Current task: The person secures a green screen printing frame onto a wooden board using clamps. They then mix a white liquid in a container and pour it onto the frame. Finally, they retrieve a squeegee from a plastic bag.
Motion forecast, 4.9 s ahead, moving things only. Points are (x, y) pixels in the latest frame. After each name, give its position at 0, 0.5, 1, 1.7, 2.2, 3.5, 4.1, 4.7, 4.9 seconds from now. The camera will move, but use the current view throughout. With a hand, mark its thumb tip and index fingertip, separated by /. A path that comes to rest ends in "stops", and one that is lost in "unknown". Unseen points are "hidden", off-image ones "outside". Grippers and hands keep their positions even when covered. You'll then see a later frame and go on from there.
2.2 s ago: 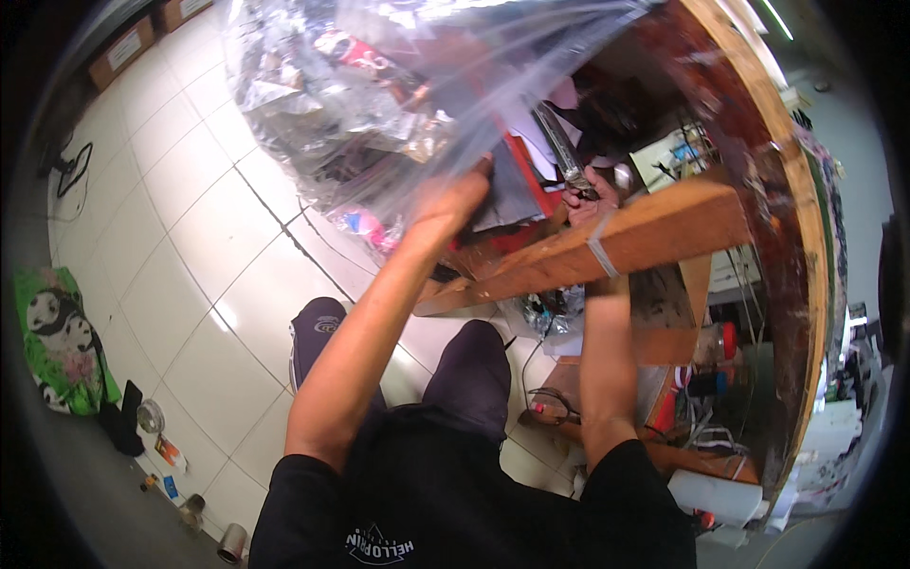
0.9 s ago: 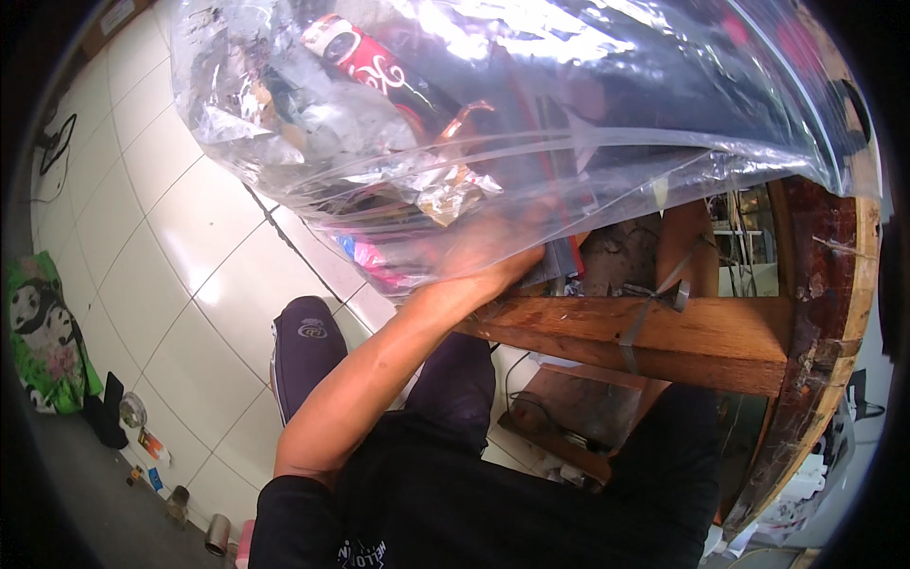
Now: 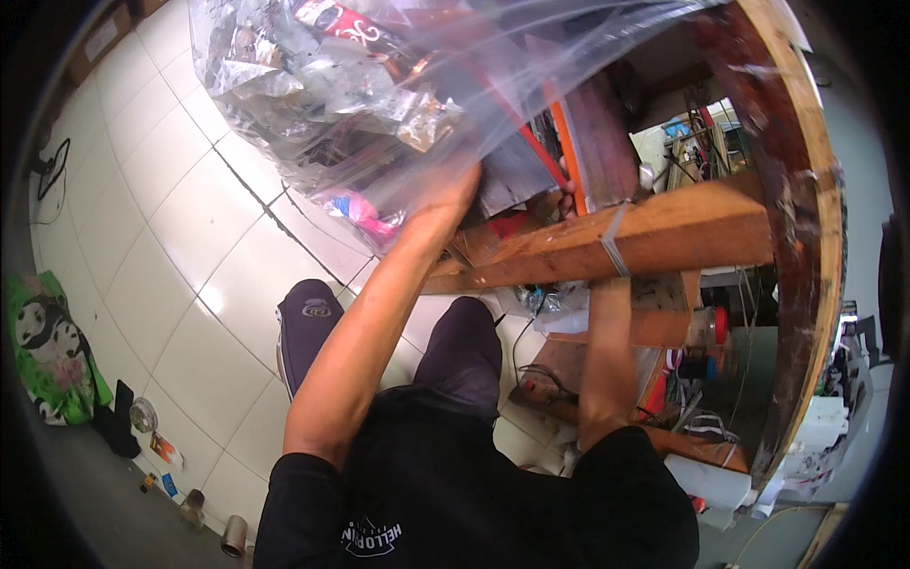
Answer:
grey metal squeegee with orange blade: hidden hidden hidden hidden hidden (606, 290) (579, 378) hidden (862, 215)
brownish squeegee with orange blade: (594, 142) (600, 253) (607, 298) (563, 105) hidden hidden hidden hidden hidden
dark squeegee with red blade: (512, 171) (457, 131) (422, 115) (485, 155) hidden (439, 127) (423, 109) stops
left hand: (479, 126)/(455, 118) (448, 114)/(382, 109) (427, 140)/(379, 115) (505, 157)/(455, 117) (473, 195)/(470, 183) (446, 163)/(420, 120) (554, 386)/(560, 348) (815, 305)/(858, 264) (784, 308)/(804, 249)
right hand: (641, 202)/(614, 176) (636, 314)/(612, 261) (608, 366)/(598, 300) (542, 149)/(578, 106) (559, 143)/(559, 112) (607, 346)/(604, 320) (557, 436)/(576, 394) unknown

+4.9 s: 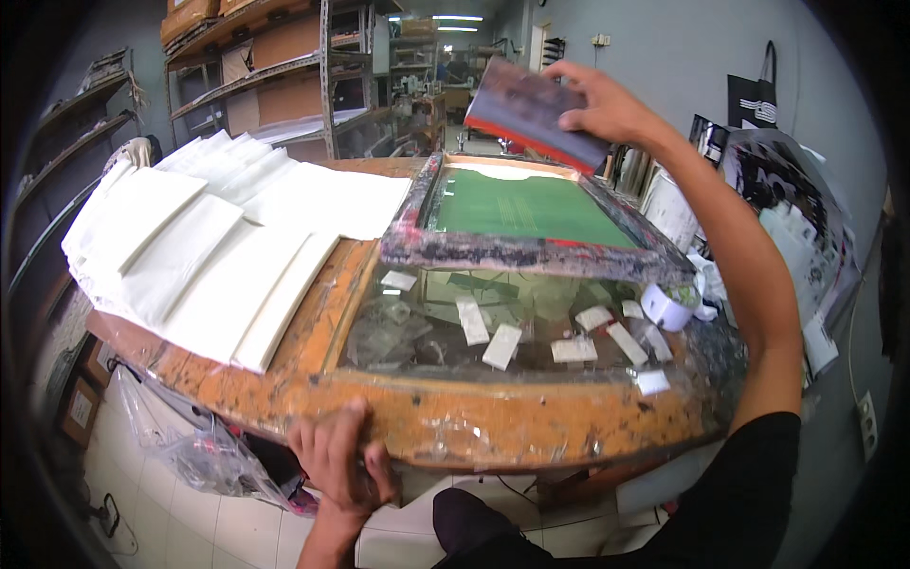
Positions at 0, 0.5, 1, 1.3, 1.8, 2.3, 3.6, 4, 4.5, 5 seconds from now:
grey metal squeegee with orange blade: (537, 114) (491, 182) (496, 190) (508, 172) (542, 307) (426, 563) hidden hidden hidden hidden
dark squeegee with red blade: (265, 446) (265, 446) (265, 446) (265, 446) (265, 446) (265, 446) (265, 446) (284, 461) (279, 450) (306, 422)
left hand: (376, 442)/(353, 399) (401, 463)/(369, 428) (401, 476)/(371, 441) (400, 477)/(366, 437) (456, 488)/(424, 415) outside (267, 471)/(257, 455) (292, 463)/(255, 453) (263, 448)/(255, 438) (277, 429)/(273, 417)
right hand: (561, 125)/(542, 85) (504, 180)/(484, 157) (505, 190)/(483, 167) (515, 170)/(494, 144) (560, 317)/(538, 207) outside/(441, 509) (659, 461)/(679, 428) (345, 413)/(337, 395) (300, 429)/(294, 401) (277, 399)/(280, 398)

